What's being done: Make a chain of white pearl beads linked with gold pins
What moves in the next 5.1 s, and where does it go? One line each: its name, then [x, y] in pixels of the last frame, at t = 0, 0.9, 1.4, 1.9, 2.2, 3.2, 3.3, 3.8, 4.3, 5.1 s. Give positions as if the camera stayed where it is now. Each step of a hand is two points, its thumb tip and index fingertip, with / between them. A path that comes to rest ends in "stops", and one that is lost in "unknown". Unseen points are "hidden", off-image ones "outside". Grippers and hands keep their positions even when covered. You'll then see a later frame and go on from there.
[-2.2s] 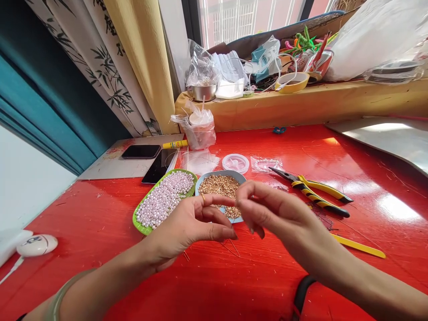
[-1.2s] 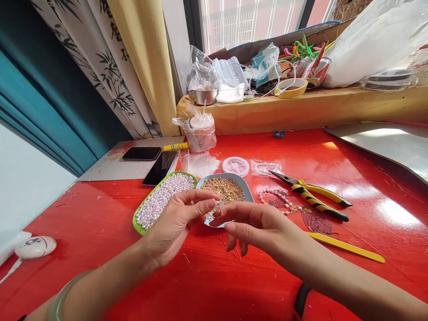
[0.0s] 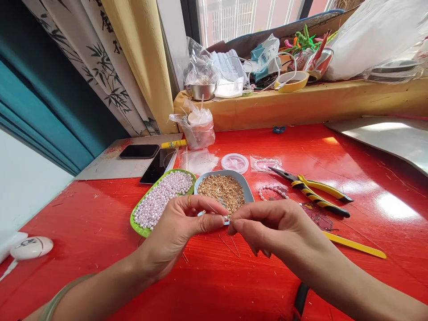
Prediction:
thin gold wire with beads: [227, 219] [227, 220] [228, 221] [224, 212] [226, 219] [236, 235] [238, 237] [237, 235] [236, 227] [237, 234]
left hand: [230, 218]/[226, 216] [230, 218]/[226, 217] [231, 218]/[229, 221] [222, 204]/[218, 206] [229, 215]/[225, 216] [243, 235]/[241, 241] [243, 240]/[243, 242] [242, 240]/[243, 247] [239, 229]/[235, 231] [222, 215]/[223, 216]
right hand: [235, 226]/[238, 250] [235, 227]/[239, 261] [234, 226]/[235, 265] [228, 229]/[227, 239] [227, 229]/[228, 244] [235, 200]/[243, 226] [233, 197]/[253, 235] [232, 197]/[236, 217] [245, 182]/[241, 191] [270, 164]/[270, 168]

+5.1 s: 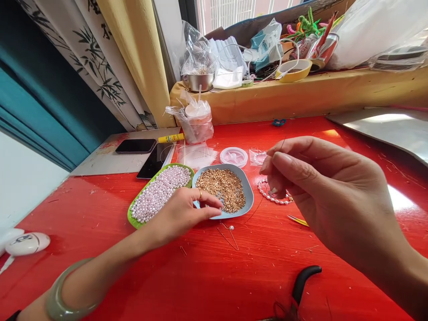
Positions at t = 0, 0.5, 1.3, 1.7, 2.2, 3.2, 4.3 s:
thin gold wire with beads: [235, 227] [234, 234] [238, 241] [237, 240] [233, 238] [232, 237] [229, 239]
left hand: [221, 208]/[222, 209] [211, 199]/[217, 201] [213, 196]/[212, 200] [214, 193]/[215, 196] [223, 197]/[214, 188] [220, 196]/[211, 186] [228, 206]/[233, 207]
right hand: [271, 154]/[271, 158] [264, 164]/[265, 167] [251, 173]/[254, 179] [250, 172]/[255, 181] [237, 206]/[240, 221] [243, 210]/[247, 230] [219, 210]/[222, 222]

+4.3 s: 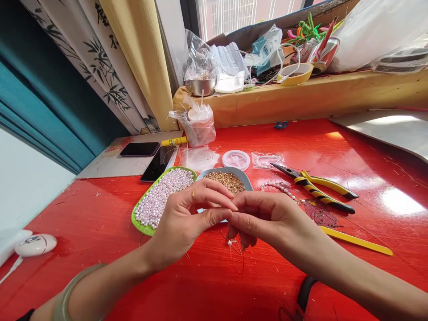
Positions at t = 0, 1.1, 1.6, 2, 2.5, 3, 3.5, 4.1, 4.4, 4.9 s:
thin gold wire with beads: [232, 243] [231, 228] [226, 240] [226, 230] [221, 225] [232, 212] [233, 217] [230, 222] [229, 222] [228, 215]
left hand: [231, 210]/[236, 211] [226, 192]/[246, 198] [237, 208]/[241, 215] [237, 209]/[237, 216] [237, 204]/[236, 219] [235, 218]/[232, 217] [228, 222]/[232, 222] [225, 227]/[228, 228] [227, 228]/[229, 230] [226, 211]/[235, 217]
right hand: [222, 214]/[225, 225] [239, 197]/[237, 223] [237, 196]/[231, 209] [244, 178]/[249, 198] [242, 212]/[224, 209] [247, 206]/[234, 215] [241, 213]/[233, 222] [240, 220]/[232, 232] [241, 217]/[233, 230] [246, 210]/[232, 219]

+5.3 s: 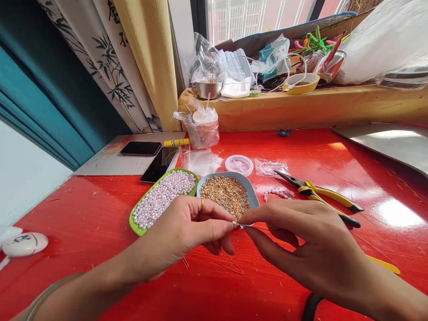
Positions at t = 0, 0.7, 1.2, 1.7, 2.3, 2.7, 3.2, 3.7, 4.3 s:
thin gold wire with beads: [238, 226] [246, 219] [249, 223] [264, 230] [252, 245] [251, 239] [255, 237] [247, 246] [256, 244]
white pearl bead: hidden hidden hidden hidden hidden hidden [186, 177] [217, 198] [218, 203]
left hand: [237, 224]/[240, 227] [239, 227]/[246, 220] [245, 228]/[245, 241] [254, 239]/[255, 245] [243, 230]/[245, 224] [179, 184]/[181, 183] [186, 175]/[187, 178] [221, 197]/[221, 188] [224, 204]/[222, 194]
right hand: [254, 223]/[241, 229] [272, 188]/[256, 183] [267, 191]/[260, 180] [288, 163]/[286, 146] [277, 180]/[275, 183] [269, 187]/[275, 200] [265, 187]/[273, 202] [255, 219]/[251, 230] [266, 219]/[257, 231]

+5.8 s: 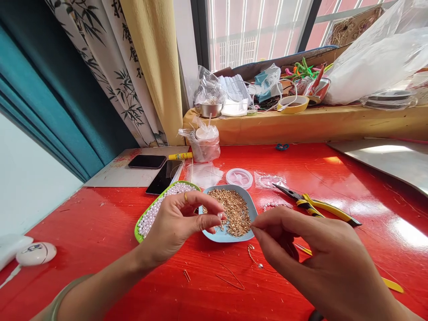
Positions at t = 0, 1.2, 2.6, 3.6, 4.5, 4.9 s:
thin gold wire with beads: [253, 256] [255, 256] [255, 257] hidden [278, 283] [269, 279]
white pearl bead: [220, 216] [221, 216] [221, 216] [222, 222] [235, 232] [235, 238]
left hand: [224, 219]/[220, 212] [223, 216]/[221, 211] [223, 215]/[223, 211] [220, 222]/[226, 219] [236, 232]/[239, 230] [237, 239]/[238, 238]
right hand: [262, 228]/[252, 239] [263, 230]/[251, 240] [263, 231]/[250, 240] [250, 236]/[241, 243] [234, 233]/[238, 241] [235, 240]/[237, 247]

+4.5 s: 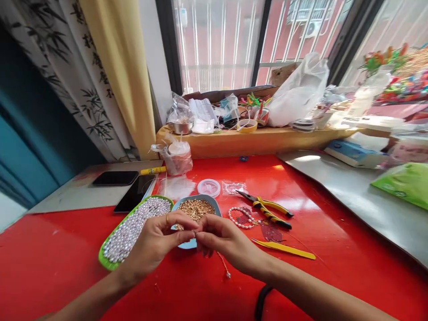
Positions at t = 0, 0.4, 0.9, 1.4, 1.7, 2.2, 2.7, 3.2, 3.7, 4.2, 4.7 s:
thin gold wire with beads: [224, 265] [215, 261] [208, 259] [212, 257] [215, 255] [189, 244] [201, 252] [202, 253] [192, 241] stops
left hand: [196, 232]/[198, 230] [195, 237]/[195, 235] [195, 239]/[197, 230] [192, 231]/[199, 227] [194, 234]/[194, 236] [182, 219]/[182, 224] [146, 184]/[147, 183] [182, 249]/[210, 242] [181, 245]/[192, 240] stops
right hand: [194, 233]/[198, 239] [192, 237]/[196, 244] [190, 238]/[195, 236] [192, 238]/[198, 233] [191, 239]/[197, 235] [189, 242]/[193, 253] [197, 231]/[184, 242] [194, 241]/[176, 228] [195, 245]/[194, 243] [200, 243]/[196, 248] [201, 244]/[197, 250]

